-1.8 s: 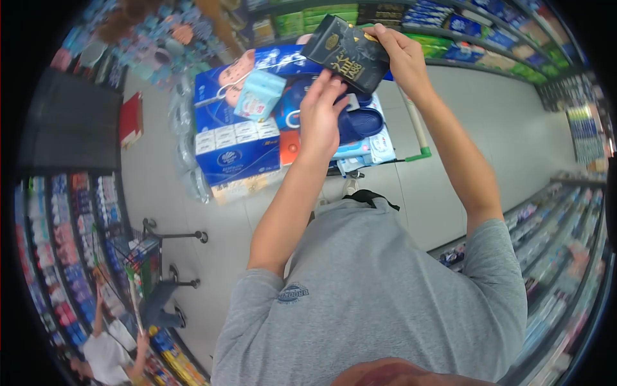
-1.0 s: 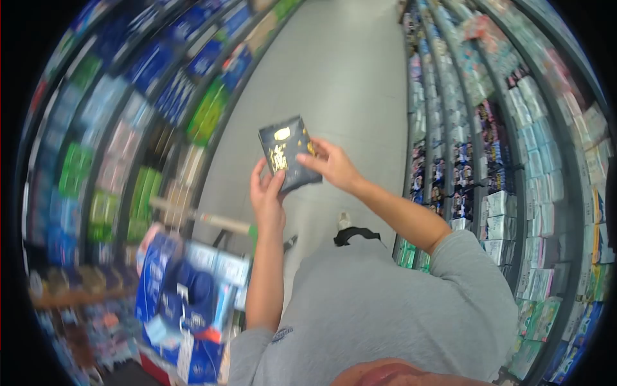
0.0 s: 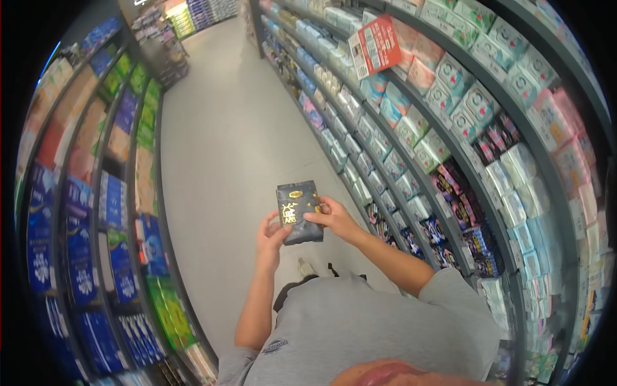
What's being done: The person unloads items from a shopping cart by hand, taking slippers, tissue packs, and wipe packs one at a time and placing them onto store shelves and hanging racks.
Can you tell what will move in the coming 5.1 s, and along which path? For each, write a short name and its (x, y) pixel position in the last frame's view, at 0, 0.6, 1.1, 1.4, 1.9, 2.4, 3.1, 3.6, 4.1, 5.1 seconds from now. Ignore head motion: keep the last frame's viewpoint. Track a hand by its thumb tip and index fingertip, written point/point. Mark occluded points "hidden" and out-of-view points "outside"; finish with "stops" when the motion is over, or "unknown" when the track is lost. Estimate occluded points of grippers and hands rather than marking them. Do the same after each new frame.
black and gold sanitary pad pack: (300, 212) (260, 107) (229, 59) (224, 38) (243, 20) outside outside outside outside hidden
left hand: (288, 227)/(279, 210) (250, 112)/(248, 108) (222, 62)/(221, 62) (218, 41)/(218, 40) (237, 22)/(240, 19) outside outside outside outside (265, 53)/(263, 53)
right hand: (307, 215)/(310, 203) (263, 105)/(268, 109) (231, 57)/(236, 59) (225, 36)/(229, 37) (246, 19)/(248, 23) outside outside outside outside (209, 69)/(210, 70)

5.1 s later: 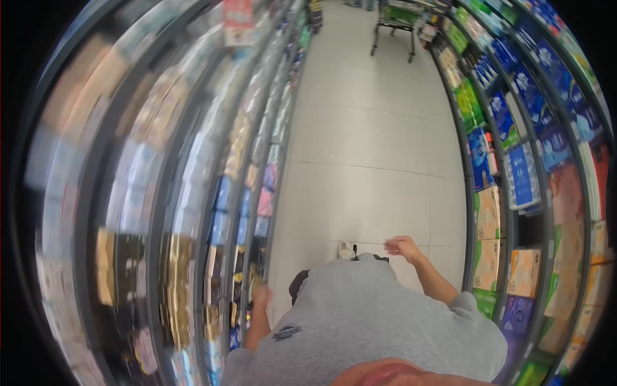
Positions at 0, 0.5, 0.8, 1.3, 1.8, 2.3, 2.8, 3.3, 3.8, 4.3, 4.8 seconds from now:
left hand: (265, 287)/(268, 289) (297, 206)/(295, 206) (287, 167)/(284, 169) (349, 59)/(347, 60) (334, 49)/(335, 52) (352, 20)/(351, 21) outside outside outside outside outside
right hand: (391, 241)/(390, 245) (451, 142)/(432, 141) (425, 50)/(412, 52) (399, 11)/(394, 13) outside outside outside outside outside outside outside

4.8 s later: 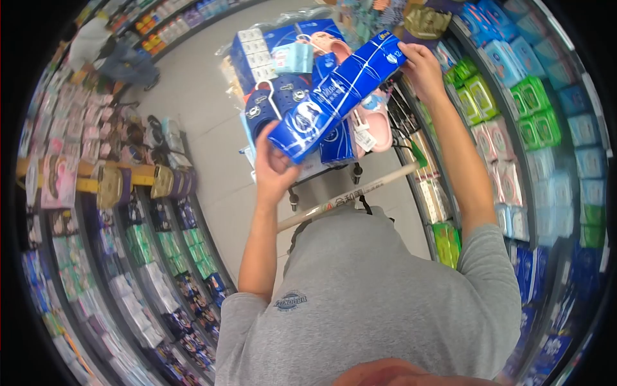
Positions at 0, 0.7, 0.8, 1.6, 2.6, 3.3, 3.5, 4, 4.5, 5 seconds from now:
long blue Vinda tissue pack: (335, 98) (455, 187) (470, 212) (493, 322) (537, 286) (535, 279) stops
left hand: (300, 164)/(276, 122) (410, 157)/(410, 120) (437, 181)/(442, 147) (498, 303)/(505, 287) (539, 266)/(551, 257) (534, 258)/(542, 249) (535, 258)/(541, 249) (426, 289)/(421, 285) (396, 302)/(391, 299) (343, 292)/(339, 287)
right hand: (402, 45)/(403, 48) (493, 239)/(498, 225) (498, 263)/(501, 251) (492, 348)/(493, 341) (531, 306)/(539, 305) (528, 298)/(534, 299) (527, 299)/(533, 300) (443, 321)/(442, 321) (450, 308)/(448, 311) (426, 283)/(424, 284)

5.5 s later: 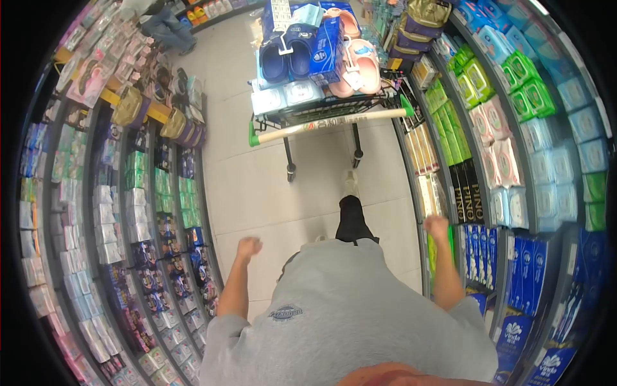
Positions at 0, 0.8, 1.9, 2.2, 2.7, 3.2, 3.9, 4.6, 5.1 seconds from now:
long blue Vinda tissue pack: (326, 50) (327, 50) (356, 49) (407, 114) (452, 230) (491, 306) (536, 301) (547, 280) (546, 278)
left hand: (256, 238)/(259, 240) (312, 66)/(319, 74) (299, 64)/(301, 60) (349, 75)/(358, 73) (445, 161)/(449, 164) (504, 267)/(512, 254) (536, 278)/(548, 259) (552, 255)/(557, 246) (550, 251)/(554, 242)
right hand: (427, 218)/(425, 221) (334, 16)/(343, 20) (409, 31)/(406, 32) (457, 138)/(451, 144) (463, 286)/(454, 284) (480, 346)/(479, 341) (525, 333)/(524, 329) (543, 307)/(544, 306) (541, 304)/(545, 305)

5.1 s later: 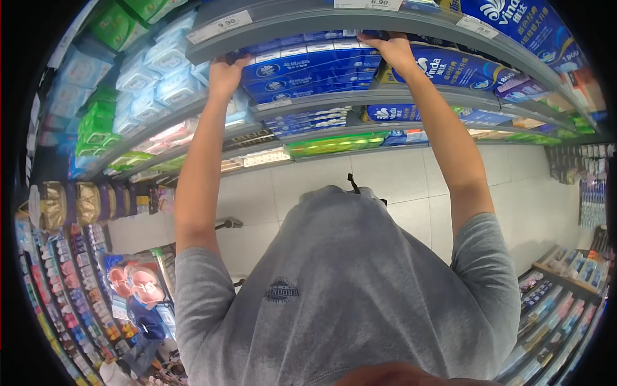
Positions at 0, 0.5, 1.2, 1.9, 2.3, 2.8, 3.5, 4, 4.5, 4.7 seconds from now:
light blue wipe pack: (120, 305) (120, 305) (120, 305) (120, 305) (120, 305) (120, 305) (121, 304) (114, 308) (137, 347) (154, 363)
left hand: (249, 54)/(238, 45) (247, 55)/(238, 48) (305, 302)/(307, 304) (266, 313)/(264, 311) (313, 357)/(316, 357) (180, 366)/(179, 366) (118, 313)/(120, 309) (114, 317)/(114, 314) (133, 358)/(136, 350) (151, 373)/(155, 365)
right hand: (361, 38)/(368, 22) (361, 36)/(371, 23) (409, 219)/(413, 223) (262, 219)/(262, 223) (281, 253)/(284, 253) (122, 289)/(119, 283) (118, 313)/(110, 295) (108, 313)/(105, 301) (126, 348)/(128, 346) (142, 367)/(146, 365)

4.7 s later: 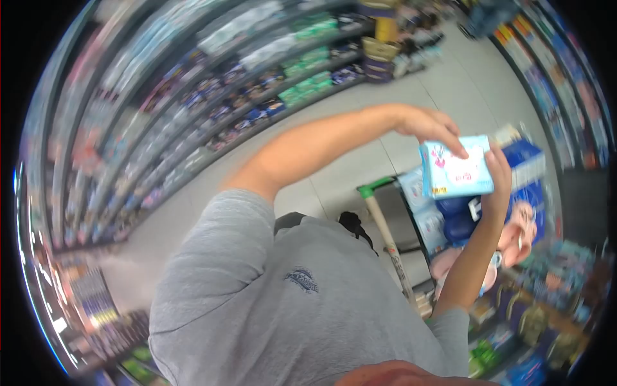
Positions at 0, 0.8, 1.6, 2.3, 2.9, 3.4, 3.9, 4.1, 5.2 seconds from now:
light blue wipe pack: (457, 167) (177, 272) (133, 278) (111, 270) (112, 289) (104, 294) (96, 284) (92, 279) (68, 242)
left hand: (462, 159)/(456, 153) (170, 283)/(171, 270) (127, 286)/(130, 282) (107, 277)/(110, 273) (110, 294)/(112, 292) (103, 299)/(105, 298) (93, 288)/(94, 286) (90, 284)/(89, 280) (69, 245)/(65, 244)
right hand: (490, 153)/(481, 141) (177, 287)/(182, 266) (127, 281)/(133, 275) (105, 269)/(109, 265) (105, 288)/(110, 285) (99, 293)/(102, 291) (91, 281)/(95, 282) (87, 276)/(91, 277) (70, 242)/(65, 239)

